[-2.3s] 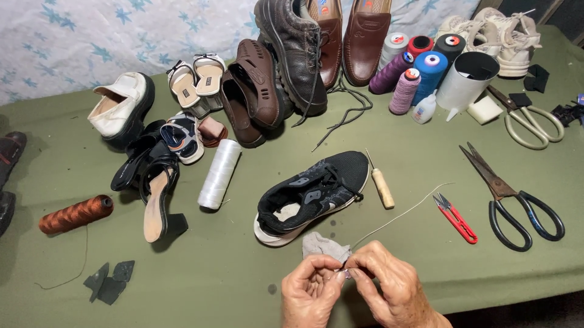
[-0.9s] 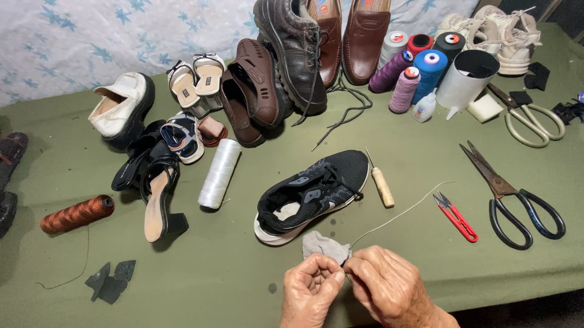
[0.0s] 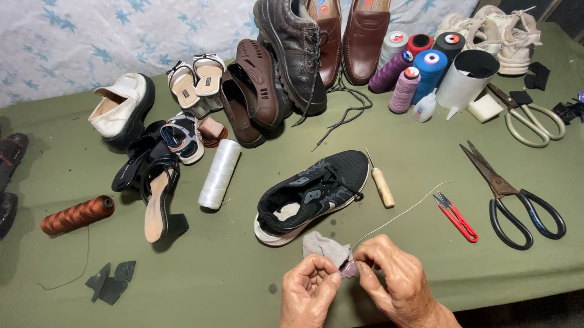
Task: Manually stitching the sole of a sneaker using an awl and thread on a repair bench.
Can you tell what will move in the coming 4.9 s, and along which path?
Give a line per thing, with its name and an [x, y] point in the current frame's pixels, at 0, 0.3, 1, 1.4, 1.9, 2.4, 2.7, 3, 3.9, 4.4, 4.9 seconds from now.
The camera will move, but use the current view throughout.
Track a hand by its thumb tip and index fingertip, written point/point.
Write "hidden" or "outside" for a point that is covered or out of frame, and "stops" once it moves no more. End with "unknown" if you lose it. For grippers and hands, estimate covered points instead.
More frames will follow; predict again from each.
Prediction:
wooden-handled awl: [381, 183] [381, 183] [381, 183] [381, 183] [381, 183] [381, 183] [381, 183] [381, 183] [381, 183] [380, 185] [394, 191]
length of white thread: [385, 224] [385, 227] [358, 256] [359, 256] [352, 254] [346, 263] [344, 241] [339, 237] [321, 246] [321, 245] [295, 250]
left hand: [337, 275]/[336, 278] [343, 275]/[346, 275] [344, 279]/[349, 282] [345, 281]/[349, 286] [331, 265]/[335, 267] [306, 252]/[308, 252] [262, 255]/[265, 253] [237, 265]/[241, 264] [357, 257]/[356, 234] [326, 250]/[329, 254] [291, 250]/[295, 253]
right hand: [362, 260]/[360, 263] [364, 258]/[363, 261] [367, 253]/[365, 256] [369, 250]/[369, 255] [372, 251]/[371, 245] [364, 272]/[365, 278] [423, 220]/[420, 235] [443, 189]/[440, 205] [361, 244]/[367, 250] [381, 176]/[395, 177] [392, 187]/[389, 192]

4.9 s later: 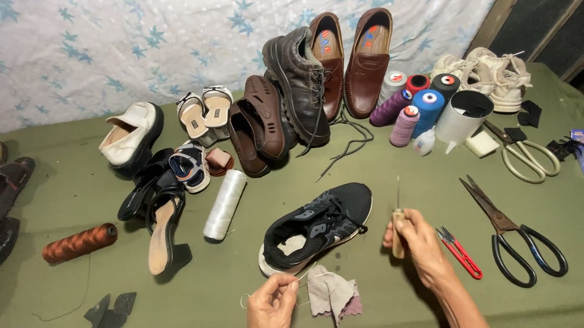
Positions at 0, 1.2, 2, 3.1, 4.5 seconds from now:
black sneaker with white sole: [317, 227] [317, 227] [317, 227] [322, 221] [326, 236]
wooden-handled awl: [398, 224] [357, 305] [418, 265] [435, 268] [368, 290]
length of white thread: [297, 279] [295, 285] outside stops
left hand: [295, 283]/[299, 286] [328, 318]/[331, 325] [274, 326]/[275, 311] [310, 273]/[293, 254] [318, 275]/[291, 281]
right hand: [395, 220]/[392, 225] [339, 315]/[342, 311] [395, 273]/[401, 280] [411, 277]/[419, 284] [375, 300]/[378, 295]

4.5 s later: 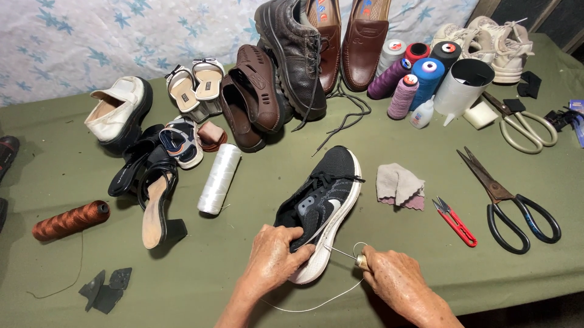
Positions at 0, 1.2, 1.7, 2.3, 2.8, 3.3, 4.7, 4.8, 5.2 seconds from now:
wooden-handled awl: [361, 261] [357, 263] [348, 259] [353, 257] [348, 261] [345, 259] [344, 252] stops
length of white thread: [310, 309] [310, 309] [310, 309] [310, 309] [310, 309] [310, 309] [285, 315] [284, 316] [272, 296]
left hand: [311, 246]/[285, 252] [323, 248]/[314, 253] [309, 239]/[307, 251] [311, 239]/[303, 244] [313, 240]/[311, 251] [307, 244]/[308, 252] [340, 296]/[336, 290] [339, 295]/[336, 294] [296, 284]/[294, 290]
right hand: [368, 271]/[371, 265] [370, 267]/[371, 267] [354, 267]/[359, 268] [361, 268]/[366, 265] [349, 271]/[361, 272] [350, 265]/[356, 269] [334, 254]/[349, 263] [336, 255]/[346, 260] [343, 259]/[344, 253]

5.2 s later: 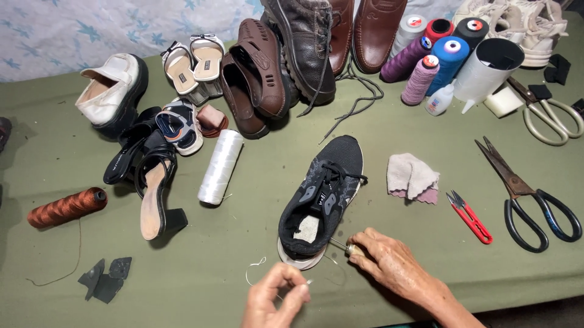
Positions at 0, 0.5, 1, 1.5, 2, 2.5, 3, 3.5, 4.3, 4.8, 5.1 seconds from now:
black sneaker with white sole: [322, 200] [322, 200] [322, 200] [322, 200] [322, 200] [330, 198] [354, 204] [345, 202] [324, 201] stops
wooden-handled awl: [354, 251] [352, 247] [351, 243] [351, 243] [357, 255] [355, 257] [356, 267] hidden hidden hidden hidden
length of white thread: [278, 293] [299, 233] [252, 227] [225, 225] [231, 235] [234, 235] [239, 243] [240, 240] [246, 241] stops
left hand: [304, 285]/[302, 290] [293, 235]/[289, 241] [252, 247]/[246, 224] [296, 217]/[297, 222] [297, 228]/[298, 234] [294, 229]/[301, 236] [300, 234]/[303, 244] [292, 231]/[295, 242] [290, 236]/[293, 232] [297, 233]/[296, 234] [293, 248]/[298, 234]
right hand: [352, 256]/[353, 249] [321, 247]/[306, 232] [326, 206]/[335, 210] [310, 207]/[304, 198] [364, 260]/[372, 251] [350, 256]/[363, 258] [357, 255]/[361, 270] [343, 257]/[347, 262] [328, 247]/[320, 243] [325, 248]/[319, 243] [323, 249]/[318, 243]

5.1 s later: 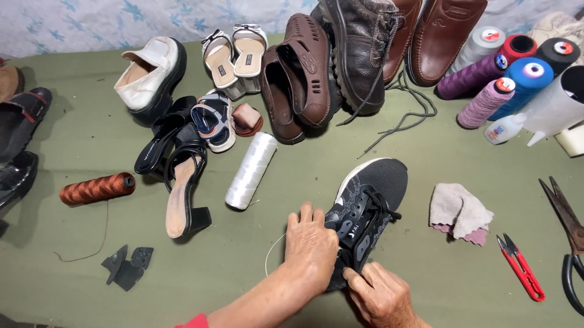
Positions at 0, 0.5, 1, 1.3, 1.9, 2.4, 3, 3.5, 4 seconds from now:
black sneaker with white sole: [361, 224] [361, 221] [361, 222] [358, 219] [352, 220] [355, 217] [350, 219] [347, 222] [353, 224]
wooden-handled awl: hidden hidden hidden hidden hidden [365, 283] [370, 288] [377, 303] [377, 303]
left hand: [317, 269]/[323, 253] [325, 264]/[329, 245] [327, 267]/[330, 260] [347, 292]/[322, 268] [333, 270]/[331, 274] [332, 278]/[330, 278] [331, 273]/[330, 271] [333, 279]/[335, 275] [335, 279]/[334, 278]
right hand: [353, 279]/[347, 271] [353, 277]/[347, 271] [353, 280]/[346, 269] [353, 281]/[348, 267] [358, 278]/[345, 264] [368, 277]/[381, 277] [368, 285]/[369, 282] [333, 248]/[339, 254] [340, 249]/[344, 247]

